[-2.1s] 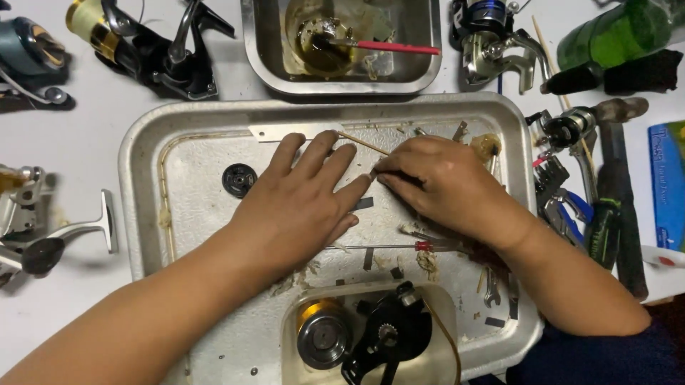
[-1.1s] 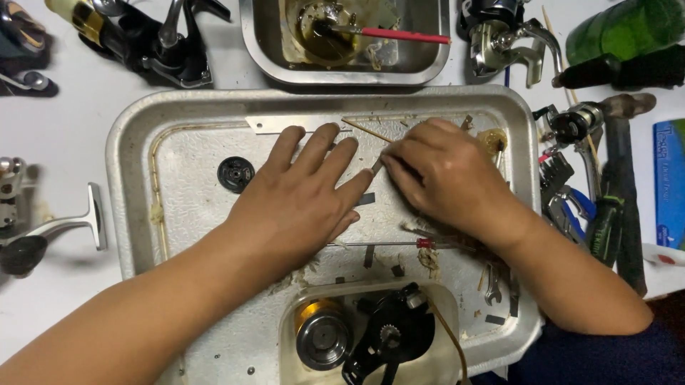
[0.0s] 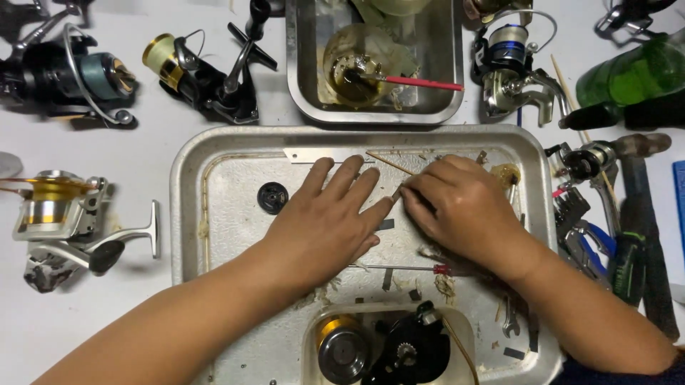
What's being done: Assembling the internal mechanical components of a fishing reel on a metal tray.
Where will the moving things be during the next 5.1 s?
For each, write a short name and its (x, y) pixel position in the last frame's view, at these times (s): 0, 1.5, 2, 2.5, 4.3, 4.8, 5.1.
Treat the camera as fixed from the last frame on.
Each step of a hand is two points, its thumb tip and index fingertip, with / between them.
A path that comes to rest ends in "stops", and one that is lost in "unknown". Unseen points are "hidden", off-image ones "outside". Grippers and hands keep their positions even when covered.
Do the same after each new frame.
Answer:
right hand: (404, 189)/(407, 187) (407, 187)/(408, 183) (405, 189)/(408, 186) (403, 196)/(406, 194) (415, 185)/(423, 182) (427, 175)/(436, 173) (428, 177)/(437, 177)

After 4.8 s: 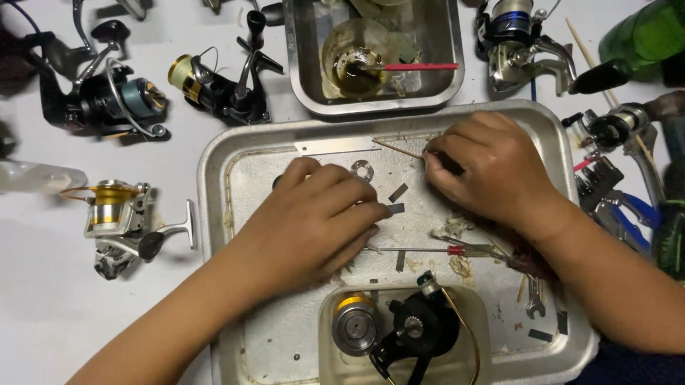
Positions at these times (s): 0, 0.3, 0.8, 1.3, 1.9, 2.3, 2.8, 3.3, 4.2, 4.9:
small round metal bushing: hidden hidden hidden hidden (401, 182) (406, 175) (406, 172) (406, 173) hidden (463, 126)
left hand: (374, 225)/(384, 211) (396, 231)/(399, 192) (399, 221)/(392, 189) (389, 224)/(386, 194) (385, 220)/(387, 190) (382, 219)/(386, 190) (383, 213)/(389, 186) (373, 208)/(385, 188) (391, 218)/(396, 182) (389, 218)/(400, 192)
right hand: (427, 154)/(436, 152) (428, 157)/(437, 156) (415, 173)/(419, 170) (406, 179)/(414, 175) (406, 183)/(413, 182) (408, 182)/(414, 181) (407, 179)/(410, 175) (417, 168)/(420, 159) (423, 156)/(426, 150) (476, 122)/(455, 118)

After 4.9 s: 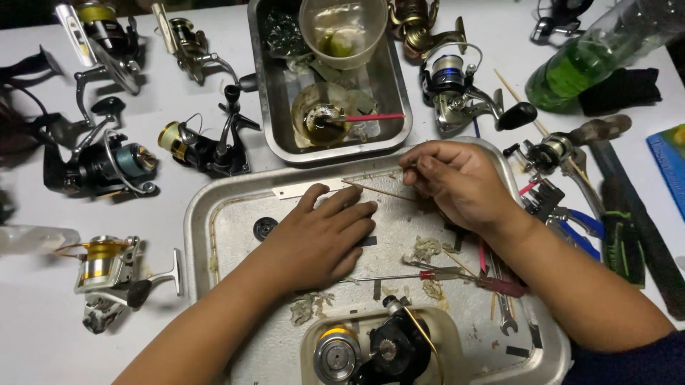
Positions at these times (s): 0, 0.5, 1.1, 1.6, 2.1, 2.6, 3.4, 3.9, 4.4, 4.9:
small round metal bushing: (412, 165) (415, 164) (408, 167) (394, 183) (382, 197) (370, 210) (370, 211) (374, 205) (368, 211) (369, 212)
left hand: (360, 250)/(368, 226) (359, 246)/(368, 220) (352, 238)/(362, 211) (357, 239)/(353, 216) (365, 251)/(356, 221) (365, 249)/(357, 217) (364, 242)/(353, 213) (366, 250)/(355, 214) (370, 257)/(358, 216) (371, 262)/(359, 215)
right hand: (421, 161)/(405, 159) (423, 154)/(406, 159) (415, 160)/(402, 161) (384, 198)/(377, 190) (374, 216)/(366, 203) (375, 215)/(374, 206) (376, 211)/(377, 206) (376, 205)/(378, 201) (372, 209)/(376, 209) (373, 214)/(375, 210)

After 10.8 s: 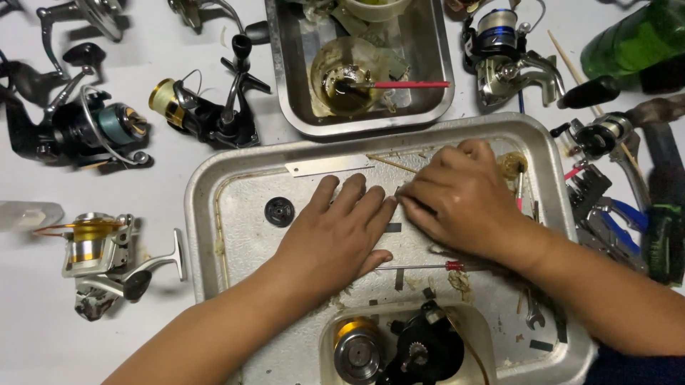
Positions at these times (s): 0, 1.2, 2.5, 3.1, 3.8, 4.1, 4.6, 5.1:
right hand: (399, 201)/(403, 193) (398, 203)/(402, 191) (398, 205)/(406, 195) (397, 207)/(402, 195) (397, 208)/(403, 196) (397, 202)/(404, 193) (396, 204)/(401, 194) (462, 150)/(456, 145)

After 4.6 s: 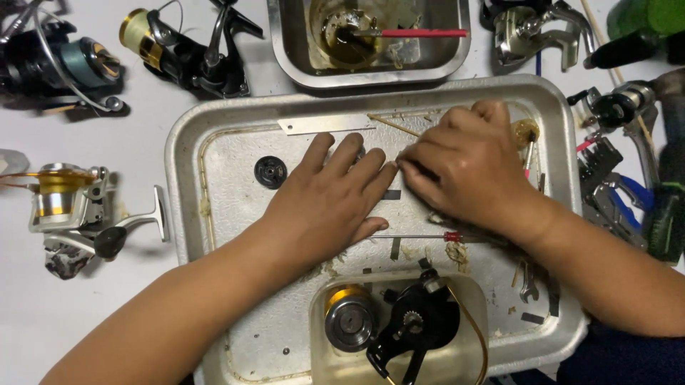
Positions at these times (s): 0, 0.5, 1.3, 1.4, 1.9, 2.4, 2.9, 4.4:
small round metal bushing: hidden (469, 101) (525, 67) (516, 73) hidden hidden hidden (457, 120)
left hand: (385, 223)/(385, 164) (383, 224)/(391, 159) (385, 222)/(392, 161) (384, 222)/(392, 161) (384, 220)/(392, 161) (383, 222)/(391, 165) (282, 92)/(308, 59) (443, 126)/(460, 92)
right hand: (396, 166)/(402, 155) (475, 104)/(469, 99) (533, 72)/(532, 81) (527, 79)/(527, 85) (471, 102)/(459, 97) (424, 199)/(419, 191) (334, 213)/(339, 202) (467, 133)/(460, 113)

